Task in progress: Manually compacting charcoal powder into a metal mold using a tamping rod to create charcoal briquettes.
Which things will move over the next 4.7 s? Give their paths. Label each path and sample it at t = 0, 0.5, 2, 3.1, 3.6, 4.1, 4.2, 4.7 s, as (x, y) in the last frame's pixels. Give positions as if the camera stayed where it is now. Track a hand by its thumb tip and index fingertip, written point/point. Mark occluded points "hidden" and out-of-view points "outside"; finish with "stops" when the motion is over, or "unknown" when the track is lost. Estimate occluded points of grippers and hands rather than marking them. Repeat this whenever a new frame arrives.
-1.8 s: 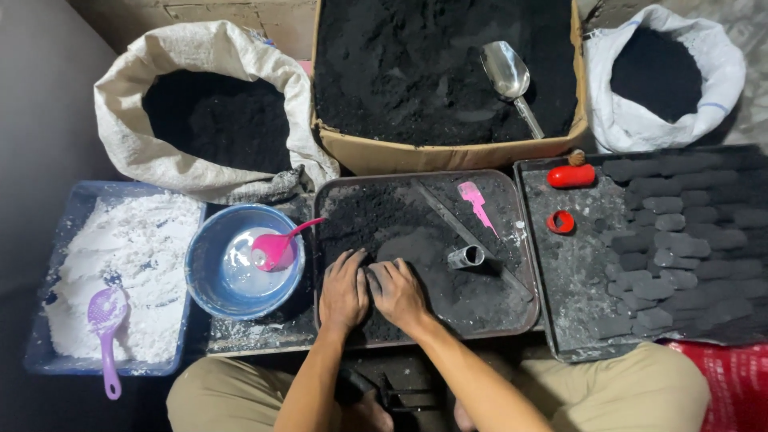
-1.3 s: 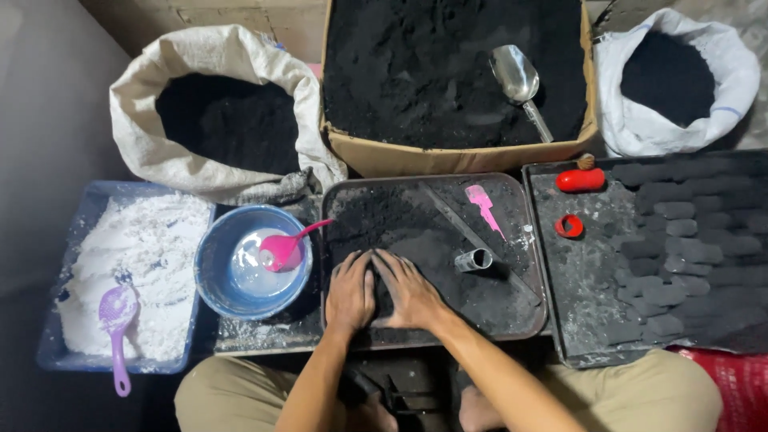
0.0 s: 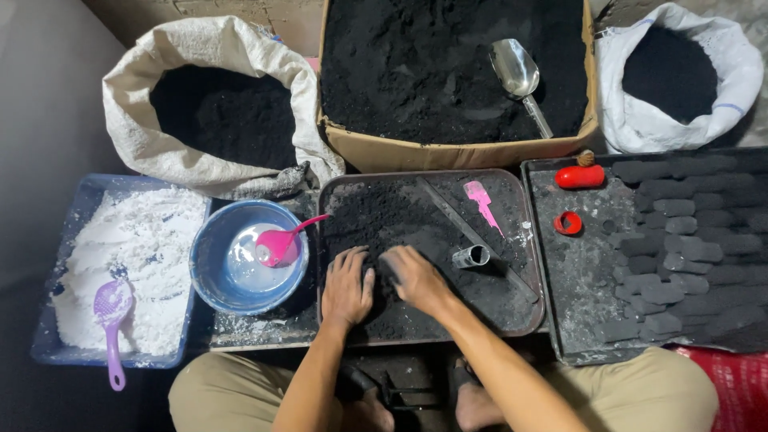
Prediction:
pile of damp black charcoal mixture: (380, 274) (376, 270) (381, 273) (389, 267) (382, 268) (391, 262) (392, 262) (392, 271)
left hand: (371, 271)/(368, 256) (377, 275)/(367, 250) (376, 262)/(368, 255) (398, 239)/(388, 260) (380, 264)/(372, 239) (378, 258)/(357, 232) (384, 277)/(347, 247) (370, 279)/(343, 255)
right hand: (391, 280)/(384, 259) (385, 307)/(373, 252) (375, 314)/(384, 260) (380, 303)/(408, 239) (372, 316)/(376, 244) (400, 300)/(413, 257) (423, 317)/(438, 278) (395, 300)/(424, 265)

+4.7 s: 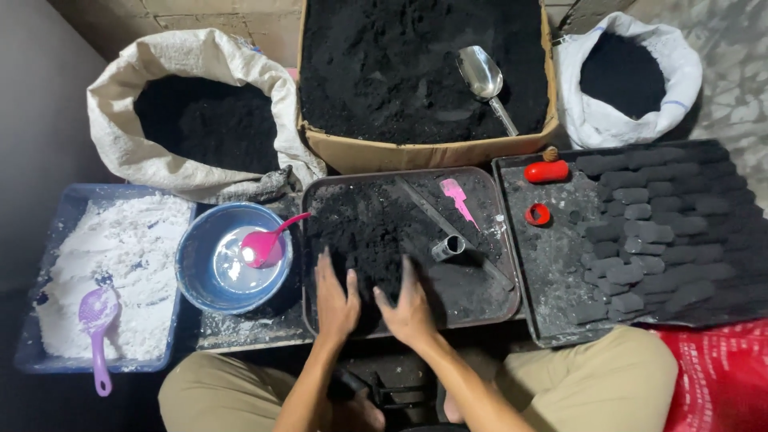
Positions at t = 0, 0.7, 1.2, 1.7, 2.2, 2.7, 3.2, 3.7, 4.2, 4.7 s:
pile of damp black charcoal mixture: (373, 264) (363, 255) (364, 249) (364, 251) (365, 257) (358, 249) (357, 250) (359, 249) stops
left hand: (352, 272)/(326, 250) (348, 245)/(350, 236) (342, 246)/(346, 228) (356, 235)/(360, 229) (361, 246)/(359, 227) (334, 239)/(343, 229) (354, 252)/(350, 232) (350, 247)/(346, 235) (356, 249)/(348, 236) (350, 254)/(347, 241)
right hand: (377, 292)/(404, 257) (378, 259)/(374, 219) (370, 261)/(379, 223) (370, 272)/(366, 238) (362, 299)/(371, 237) (376, 262)/(365, 223) (361, 278)/(354, 228) (373, 249)/(363, 223) (371, 238)/(369, 234) (370, 256)/(379, 231)

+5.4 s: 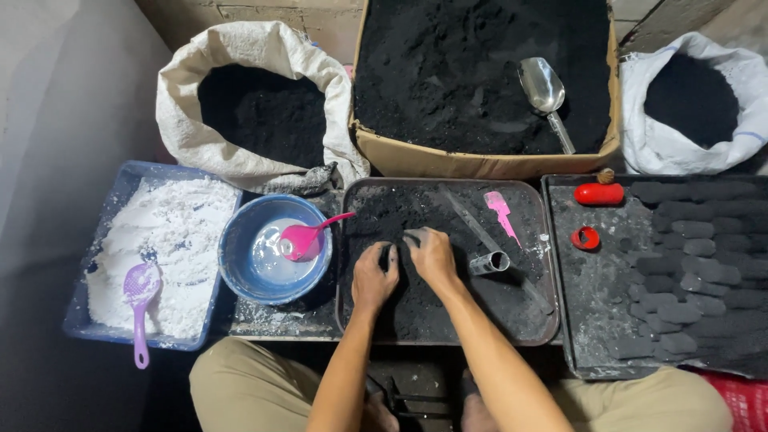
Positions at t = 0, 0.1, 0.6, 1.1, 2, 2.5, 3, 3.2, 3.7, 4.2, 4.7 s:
left hand: (393, 248)/(393, 245) (393, 248)/(393, 245) (386, 255)/(388, 238) (386, 252)/(389, 242) (385, 253)/(388, 243) (385, 253)/(387, 243) (399, 252)/(392, 238) (404, 254)/(401, 234) (421, 252)/(411, 229) (392, 232)/(391, 243) (399, 237)/(397, 215)
right hand: (405, 237)/(405, 232) (410, 238)/(411, 234) (425, 265)/(423, 256) (423, 258)/(421, 253) (429, 253)/(431, 257) (403, 282)/(412, 262) (404, 277)/(402, 252) (411, 272)/(412, 253) (400, 309)/(431, 242) (407, 267)/(402, 244) (417, 243)/(413, 228)

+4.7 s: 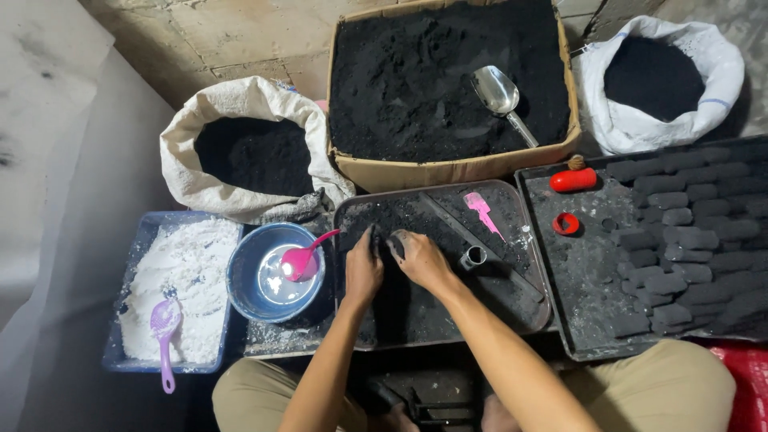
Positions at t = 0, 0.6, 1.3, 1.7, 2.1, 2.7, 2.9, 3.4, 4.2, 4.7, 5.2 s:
pile of damp black charcoal mixture: (386, 252) (398, 256) (395, 264) (392, 271) (391, 273) (380, 264) (382, 260) (405, 256) (386, 261) (391, 262) (387, 254)
left hand: (376, 245)/(374, 227) (385, 269)/(367, 242) (376, 274)/(371, 255) (374, 273)/(372, 255) (377, 274)/(370, 254) (397, 297)/(360, 270) (404, 288)/(355, 255) (384, 256)/(390, 241) (384, 261)/(374, 244) (377, 267)/(375, 251) (373, 268)/(371, 255)
right hand: (396, 249)/(392, 236) (399, 276)/(421, 232) (399, 261)/(416, 227) (388, 308)/(399, 255) (395, 321)/(395, 254) (387, 259)/(383, 243) (393, 263)/(386, 236) (415, 264)/(413, 250) (396, 274)/(382, 252) (400, 263)/(395, 239) (386, 236)/(386, 216)

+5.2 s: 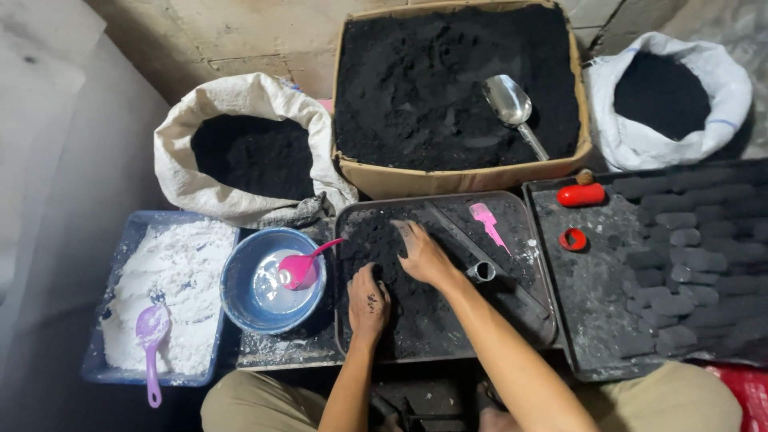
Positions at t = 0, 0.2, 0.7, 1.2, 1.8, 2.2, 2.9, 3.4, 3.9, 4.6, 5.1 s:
pile of damp black charcoal mixture: (394, 266) (384, 259) (387, 277) (393, 276) (413, 274) (407, 282) (398, 280) (399, 268) (406, 268) (406, 289) (395, 279)
left hand: (378, 279)/(376, 266) (381, 274)/(377, 267) (374, 273)/(372, 260) (381, 272)/(380, 267) (394, 253)/(390, 239) (415, 260)/(415, 253) (390, 263)/(387, 271) (376, 256)/(371, 243) (378, 265)/(378, 249) (392, 291)/(374, 274) (393, 287)/(386, 275)
right hand: (395, 249)/(395, 226) (377, 238)/(382, 217) (391, 304)/(384, 272) (396, 283)/(393, 260) (406, 302)/(425, 264) (403, 338)/(430, 271) (408, 305)/(403, 288) (413, 270)/(410, 258) (428, 269)/(422, 246) (406, 344)/(426, 271) (398, 286)/(389, 271)

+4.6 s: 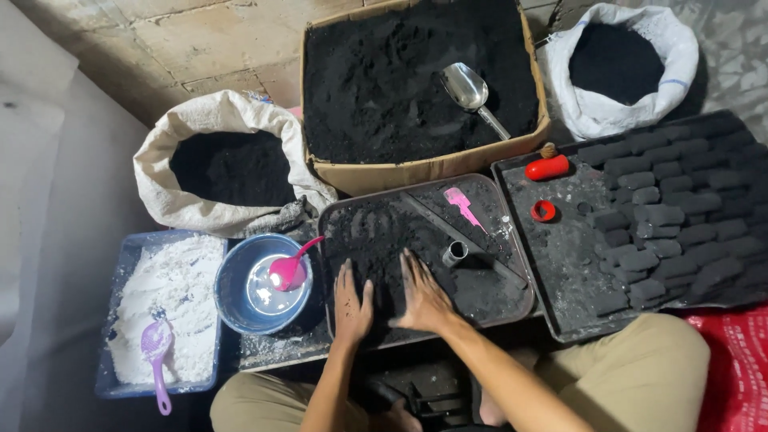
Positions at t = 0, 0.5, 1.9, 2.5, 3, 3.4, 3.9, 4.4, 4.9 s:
pile of damp black charcoal mixture: (383, 276) (375, 269) (385, 271) (390, 271) (388, 265) (378, 261) (373, 265) (374, 268) (384, 280)
left hand: (369, 279)/(353, 266) (373, 276)/(366, 266) (356, 260)/(358, 254) (398, 256)/(394, 246) (370, 262)/(366, 240) (364, 277)/(354, 256) (359, 277)/(356, 259) stops
right hand: (389, 327)/(400, 257) (379, 275)/(370, 262) (397, 305)/(402, 258) (389, 308)/(401, 263) (403, 291)/(399, 267) (381, 272)/(402, 229) (371, 256)/(374, 230) (376, 255)/(383, 230) (388, 322)/(417, 257)

